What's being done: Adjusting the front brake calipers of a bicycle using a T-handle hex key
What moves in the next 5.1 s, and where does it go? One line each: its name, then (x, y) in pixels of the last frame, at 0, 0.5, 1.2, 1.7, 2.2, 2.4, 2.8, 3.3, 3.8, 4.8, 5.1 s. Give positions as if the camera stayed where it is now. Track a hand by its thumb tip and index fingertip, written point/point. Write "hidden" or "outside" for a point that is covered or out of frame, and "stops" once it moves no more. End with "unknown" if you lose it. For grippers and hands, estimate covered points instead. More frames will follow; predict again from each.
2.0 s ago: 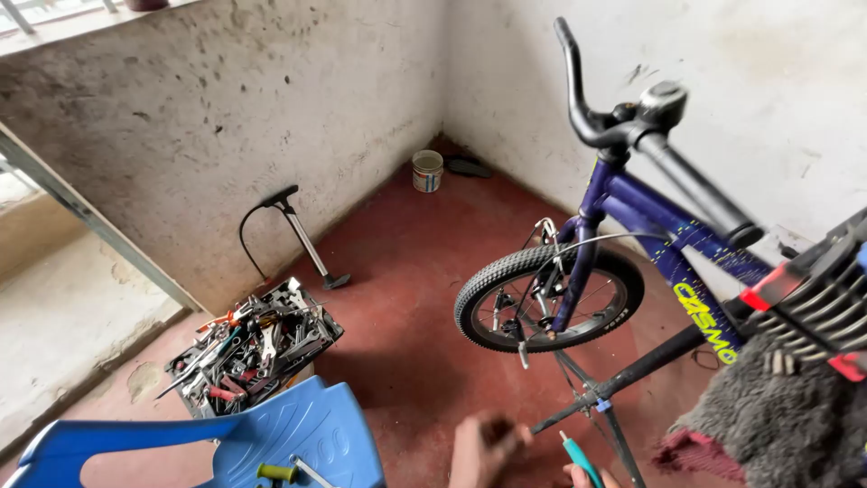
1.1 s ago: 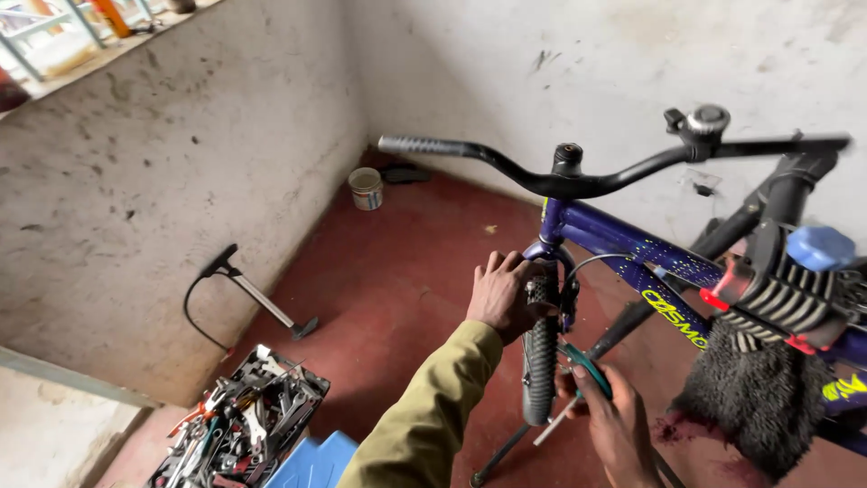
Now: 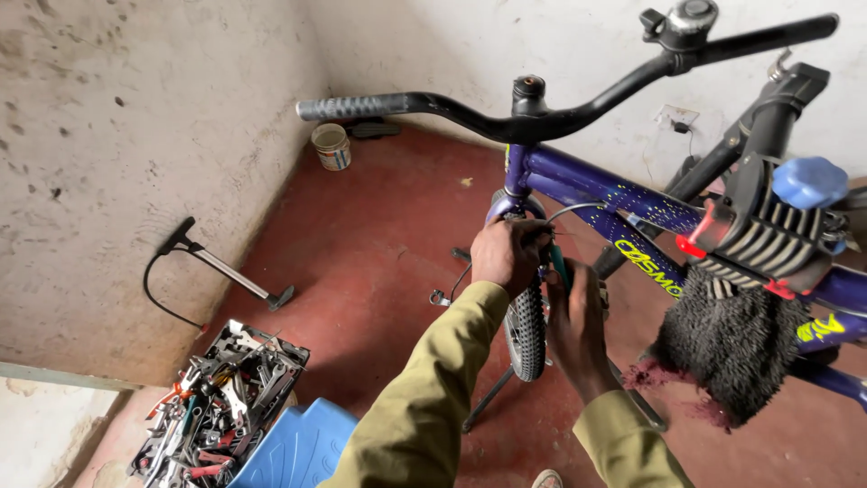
teal T-handle hex key: (558, 266) (546, 264) (545, 269) (558, 304) (540, 301) (530, 301) (523, 299) (530, 278) (534, 273) (539, 280) (543, 274)
left hand: (549, 242)/(554, 227) (543, 245)/(553, 231) (535, 253)/(548, 238) (524, 254)/(523, 221) (496, 256)/(459, 234) (502, 262)/(468, 237) (507, 258)/(486, 261) (504, 260)/(480, 229) (526, 252)/(527, 231) (531, 254)/(539, 229) (530, 261)/(546, 244)
right hand: (558, 273)/(554, 272) (535, 287)/(542, 294) (533, 283)/(549, 289) (552, 299)/(541, 293) (529, 299)/(524, 298) (518, 310)/(521, 301) (512, 310)/(518, 295) (518, 287)/(528, 287) (521, 288)/(531, 284) (527, 296)/(519, 299) (532, 294)/(526, 301)

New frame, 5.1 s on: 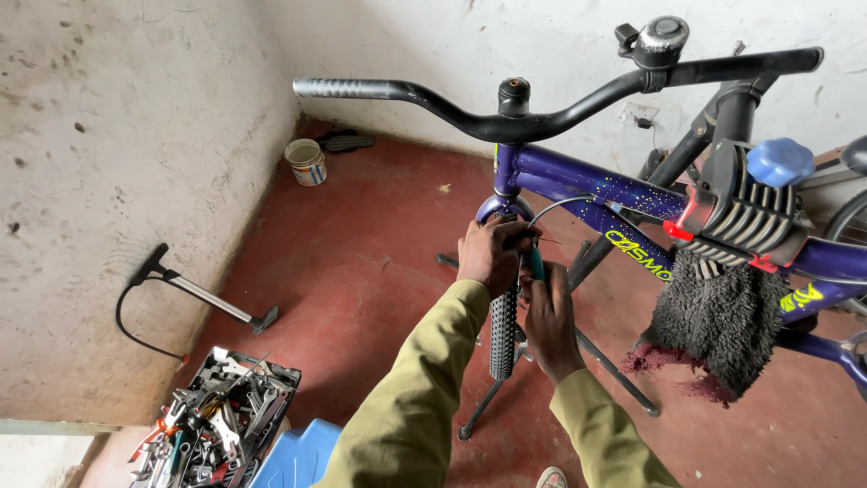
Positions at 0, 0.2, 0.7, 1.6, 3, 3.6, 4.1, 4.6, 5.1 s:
teal T-handle hex key: (535, 263) (535, 263) (533, 262) (578, 350) (560, 337) (563, 347) (560, 344) (563, 346) (581, 337)
left hand: (520, 253)/(534, 235) (524, 257)/(533, 232) (523, 253)/(534, 233) (524, 238)/(546, 229) (520, 243)/(544, 227) (519, 244)/(540, 226) (508, 247)/(537, 233) (527, 231)/(539, 223) (492, 235)/(500, 226)
right hand: (527, 284)/(521, 291) (526, 276)/(529, 279) (530, 297)/(532, 289) (574, 351)/(577, 351) (547, 376)/(529, 338) (573, 356)/(561, 314) (548, 355)/(541, 334) (539, 367)/(560, 331) (570, 350)/(611, 311)

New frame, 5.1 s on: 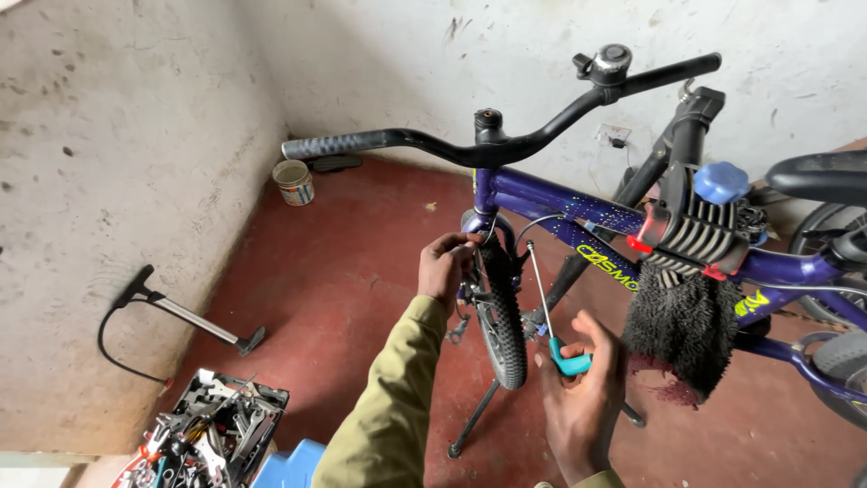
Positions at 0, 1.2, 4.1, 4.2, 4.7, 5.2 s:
teal T-handle hex key: (553, 342) (548, 371) hidden hidden outside outside
brake lever with black cable: (457, 328) hidden (422, 440) (422, 452) outside outside
left hand: (472, 249)/(480, 241) (437, 307)/(436, 298) unknown
right hand: (543, 354)/(579, 317) (538, 384)/(554, 360) (405, 446)/(412, 456) (404, 461)/(411, 470) outside outside

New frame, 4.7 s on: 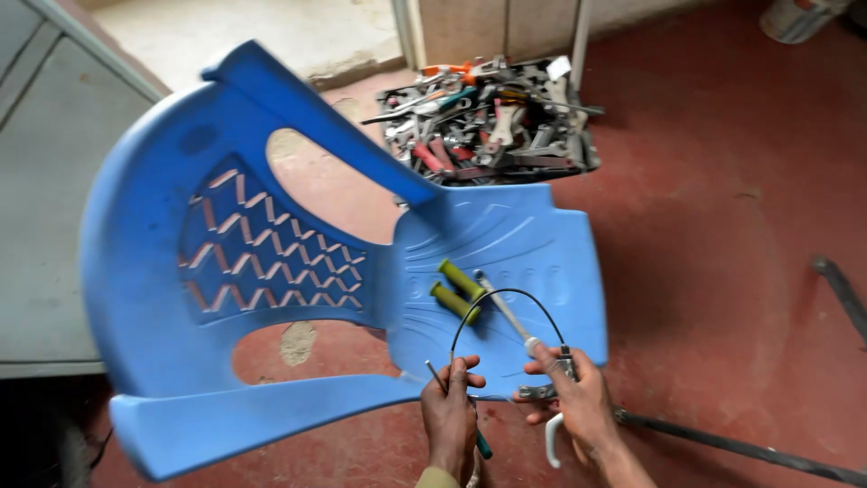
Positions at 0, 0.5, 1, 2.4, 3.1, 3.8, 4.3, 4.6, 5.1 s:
teal T-handle hex key: (467, 424) (438, 342) (434, 404) (165, 420) (267, 341) (219, 307) (153, 344) (186, 407) outside
brake lever with black cable: (562, 369) (555, 335) (553, 327) hidden hidden hidden hidden (551, 323) (551, 323)
left hand: (456, 360)/(479, 359) (439, 335)/(410, 342) (455, 358)/(421, 353) (145, 386)/(173, 379) (246, 318)/(254, 313) (236, 307)/(241, 296) (183, 344)/(189, 318) (229, 411)/(235, 375) outside/(387, 449)
right hand: (538, 345)/(540, 356) (531, 296)/(549, 323) (529, 327)/(566, 305) (177, 380)/(183, 382) (259, 312)/(256, 304) (220, 293)/(217, 289) (169, 324)/(165, 319) (213, 395)/(211, 387) (384, 470)/(378, 460)

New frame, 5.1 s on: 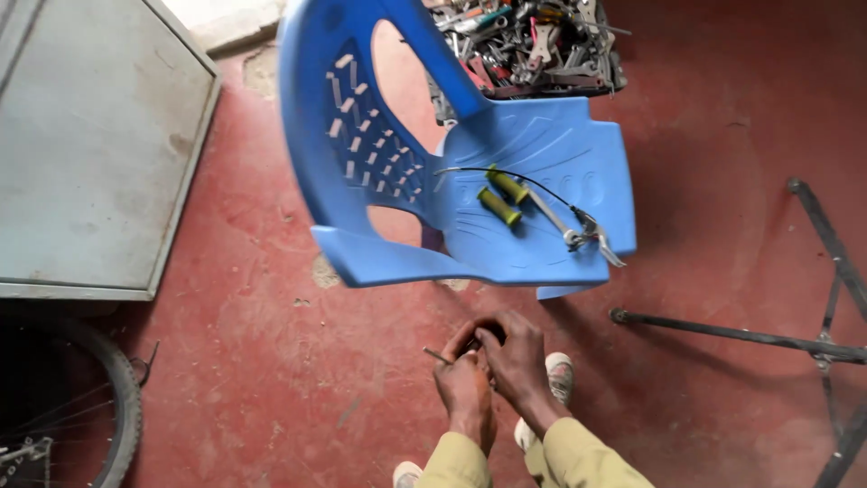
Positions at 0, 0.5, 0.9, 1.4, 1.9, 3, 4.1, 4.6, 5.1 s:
teal T-handle hex key: (439, 357) (573, 271) (580, 271) (682, 279) (742, 298) (572, 156) (564, 170) stops
red folding hex key set: (461, 68) (461, 68) (461, 68) (461, 68) (461, 68) (464, 69) outside outside outside
left hand: (476, 354)/(471, 322) (560, 231)/(560, 213) (562, 225)/(565, 213) (643, 220)/(653, 207) (731, 225)/(741, 224) (481, 32)/(456, 83) (866, 30)/outside outside unknown
right hand: (481, 331)/(475, 324) (577, 218)/(567, 209) (605, 207)/(593, 214) (725, 247)/(709, 247) (820, 277)/(787, 279) (582, 112)/(570, 128) outside outside outside

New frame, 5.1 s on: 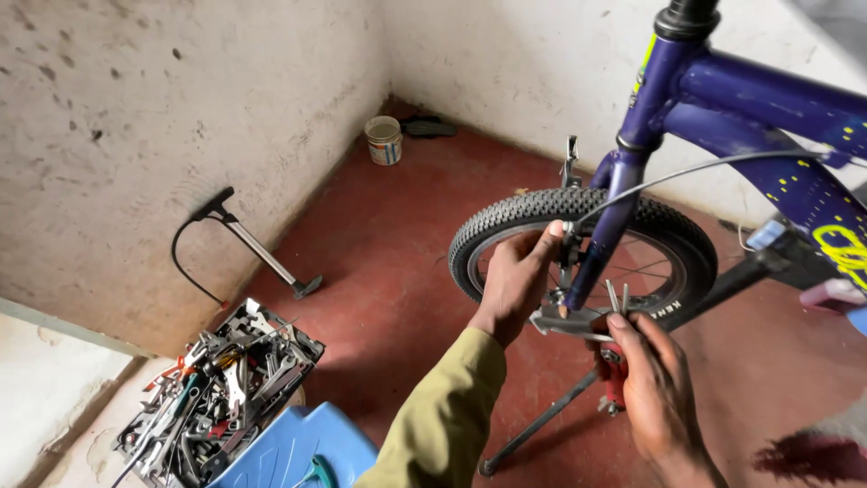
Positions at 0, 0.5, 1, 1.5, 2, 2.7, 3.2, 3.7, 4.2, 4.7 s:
purple child's bicycle: (684, 111) (702, 118) (696, 120) (664, 140) (656, 148) (671, 140) (679, 134) (680, 135) (672, 136) (677, 141)
red folding hex key set: (612, 363) (647, 407) (656, 390) (633, 381) (636, 355) (604, 321) (584, 332) (623, 304) (632, 310) (631, 417)
left hand: (560, 220)/(571, 253) (569, 271)/(587, 253) (592, 193)/(623, 231) (616, 213)/(618, 220) (611, 216)/(602, 242) (624, 218)/(601, 257) (635, 220)/(611, 265) (605, 234)/(599, 258) (600, 229)/(591, 245) (608, 224)/(593, 251)
right hand: (615, 318)/(593, 336) (646, 337)/(629, 347) (648, 314)/(638, 313) (667, 327)/(638, 331) (659, 297)/(639, 292) (620, 280)/(614, 273) (615, 283)/(604, 281) (623, 280)/(626, 300) (594, 315)/(602, 296) (639, 315)/(645, 342)

